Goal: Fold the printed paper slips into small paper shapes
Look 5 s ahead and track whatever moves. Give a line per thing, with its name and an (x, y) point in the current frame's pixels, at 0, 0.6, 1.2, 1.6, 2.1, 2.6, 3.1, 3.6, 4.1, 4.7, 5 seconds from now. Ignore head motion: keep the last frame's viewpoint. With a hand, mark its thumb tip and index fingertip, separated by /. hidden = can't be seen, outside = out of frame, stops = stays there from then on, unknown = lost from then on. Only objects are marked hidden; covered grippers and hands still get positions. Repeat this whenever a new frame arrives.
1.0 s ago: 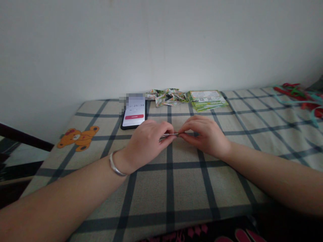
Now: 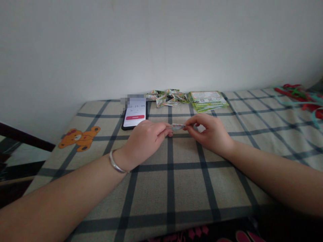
green and white printed paper slip: (177, 126) (174, 132) (172, 134) (174, 135) (175, 135) (174, 135) (173, 136) (172, 138) (171, 136) (171, 134) (173, 133)
left hand: (170, 131)/(170, 134) (174, 135)/(173, 133) (173, 136)/(175, 134) (172, 135)/(174, 137) (173, 135)/(174, 137) (173, 136)/(174, 139) (174, 137)/(175, 137) (173, 135)/(173, 138) (172, 135)/(172, 138) (171, 134)/(172, 137) (172, 134)/(173, 135)
right hand: (187, 128)/(185, 127) (184, 132)/(182, 133) (179, 135)/(180, 136) (182, 132)/(179, 138) (181, 137)/(181, 137) (180, 139)/(181, 139) (182, 136)/(181, 137) (180, 139)/(180, 139) (181, 138)/(179, 138) (181, 135)/(179, 136) (182, 133)/(180, 133)

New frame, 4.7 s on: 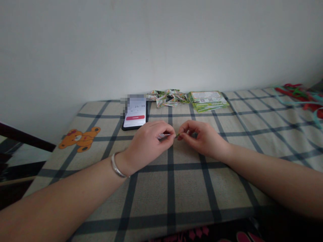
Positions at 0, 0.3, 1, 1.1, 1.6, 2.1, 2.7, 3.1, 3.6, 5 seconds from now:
green and white printed paper slip: (172, 135) (174, 134) (174, 126) (173, 126) (171, 125) (173, 132) (174, 132) (175, 131) (174, 132) (177, 134)
left hand: (172, 135)/(173, 138) (173, 135)/(174, 136) (169, 131)/(170, 128) (169, 131)/(170, 127) (168, 131)/(169, 114) (166, 130)/(174, 127) (169, 131)/(172, 128) (170, 130)/(173, 127) (175, 135)/(176, 131) (173, 133)/(174, 135)
right hand: (182, 136)/(180, 137) (183, 134)/(181, 134) (187, 125)/(187, 124) (188, 124)/(188, 120) (184, 135)/(175, 130) (182, 136)/(174, 128) (181, 142)/(178, 135) (182, 137)/(177, 133) (183, 132)/(180, 132) (181, 134)/(181, 135)

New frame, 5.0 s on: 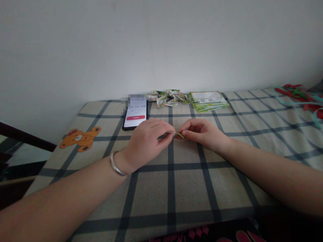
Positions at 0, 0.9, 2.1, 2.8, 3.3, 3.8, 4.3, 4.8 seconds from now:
green and white printed paper slip: (177, 134) (171, 138) (170, 139) (170, 138) (171, 135) (174, 127) (174, 132) (176, 131)
left hand: (172, 133)/(174, 135) (175, 137)/(175, 138) (173, 138)/(174, 141) (172, 135)/(173, 138) (173, 134)/(175, 136) (168, 126)/(171, 118) (168, 126)/(170, 119) (170, 128)/(173, 121)
right hand: (180, 134)/(181, 135) (181, 139)/(180, 140) (180, 142)/(180, 142) (182, 140)/(179, 139) (182, 135)/(181, 138) (187, 124)/(190, 125) (185, 132)/(185, 125) (181, 134)/(183, 125)

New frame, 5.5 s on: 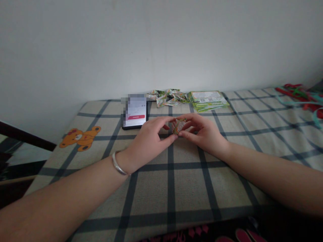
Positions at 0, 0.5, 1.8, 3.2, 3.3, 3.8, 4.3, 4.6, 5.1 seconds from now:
green and white printed paper slip: (178, 126) (178, 126) (177, 136) (175, 140) stops
left hand: (175, 136)/(176, 119) (175, 135)/(177, 120) (172, 135)/(180, 127) (169, 137)/(172, 136) (168, 137)/(170, 135) (167, 138)/(168, 139) (166, 139)/(167, 140) (166, 139)/(165, 141) (161, 138)/(165, 140)
right hand: (179, 134)/(177, 120) (179, 133)/(177, 120) (185, 134)/(176, 129) (186, 139)/(176, 137) (186, 139)/(175, 138) (184, 142)/(174, 141) (183, 145)/(172, 143) (183, 147)/(172, 145) (184, 148)/(172, 144)

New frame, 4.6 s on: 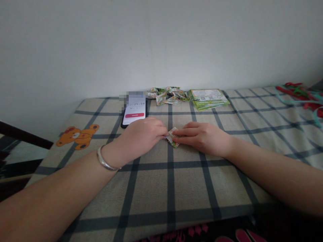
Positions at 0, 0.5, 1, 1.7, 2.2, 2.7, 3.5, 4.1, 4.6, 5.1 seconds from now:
left hand: (166, 136)/(165, 138) (161, 136)/(164, 138) (164, 140)/(167, 138) (169, 141)/(172, 136) (167, 139)/(172, 138) (166, 142)/(166, 142) (170, 140)/(163, 141) (168, 135)/(163, 138) (168, 137)/(164, 140) (169, 137)/(166, 139)
right hand: (184, 145)/(172, 142) (185, 146)/(172, 141) (187, 143)/(175, 143) (188, 139)/(178, 140) (187, 140)/(183, 140) (187, 139)/(183, 139) (182, 142)/(177, 139) (184, 136)/(184, 138) (184, 138)/(177, 135) (179, 136)/(179, 138)

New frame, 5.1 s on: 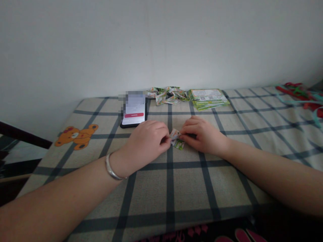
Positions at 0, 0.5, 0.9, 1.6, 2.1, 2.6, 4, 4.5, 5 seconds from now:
left hand: (169, 138)/(166, 140) (168, 137)/(166, 140) (170, 136)/(166, 139) (169, 136)/(166, 137) (170, 136)/(167, 136) (170, 140)/(173, 141) (165, 144)/(173, 142) (165, 144)/(174, 145) (163, 147)/(172, 143)
right hand: (180, 137)/(180, 139) (182, 134)/(186, 137) (184, 134)/(182, 132) (181, 136)/(177, 136) (181, 136)/(178, 136) (182, 135)/(179, 135) (190, 139)/(183, 141) (193, 138)/(186, 142) (194, 138)/(184, 141)

